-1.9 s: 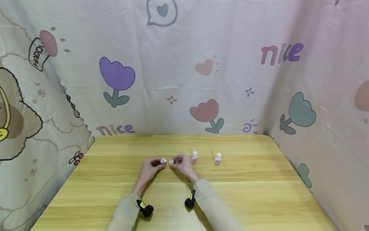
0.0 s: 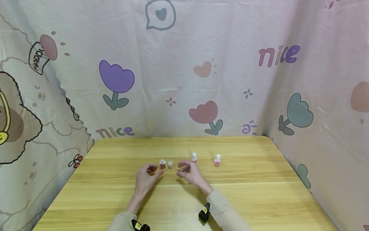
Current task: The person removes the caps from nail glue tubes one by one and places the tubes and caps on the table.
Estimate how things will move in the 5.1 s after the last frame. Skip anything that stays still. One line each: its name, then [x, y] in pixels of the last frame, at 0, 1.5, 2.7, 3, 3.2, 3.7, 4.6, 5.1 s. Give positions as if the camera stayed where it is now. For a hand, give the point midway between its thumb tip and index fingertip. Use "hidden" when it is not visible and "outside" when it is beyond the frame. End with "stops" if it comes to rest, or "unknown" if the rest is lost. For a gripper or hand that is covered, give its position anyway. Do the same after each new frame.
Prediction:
small nail glue bottle with pink label: [194, 160] [194, 160] [194, 161] [194, 161] [194, 161] [193, 161] [191, 167] [190, 169]
white glue cap with brush: [194, 155] [194, 155] [194, 155] [194, 155] [194, 155] [194, 156] [191, 161] [190, 165]
left hand: [156, 171] [184, 169] [191, 161] [192, 161] [192, 161] [192, 162] [189, 168] [188, 173]
right hand: [174, 171] [201, 171] [203, 171] [203, 171] [203, 171] [203, 171] [201, 171] [200, 171]

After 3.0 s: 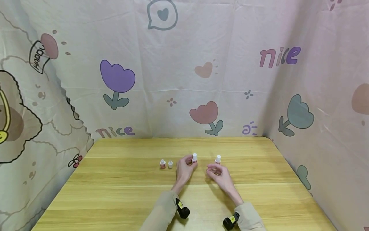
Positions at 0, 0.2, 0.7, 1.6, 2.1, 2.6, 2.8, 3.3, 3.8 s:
small nail glue bottle with pink label: [194, 161] [194, 161] [194, 161] [192, 167] [190, 170] [189, 173] stops
white glue cap with brush: [195, 155] [195, 155] [194, 156] [192, 162] [190, 165] [189, 168] stops
left hand: [192, 161] [193, 161] [192, 162] [190, 169] [189, 173] [187, 176] stops
right hand: [204, 172] [204, 172] [203, 172] [202, 172] [200, 171] [199, 172] [198, 172] [196, 172] [192, 173]

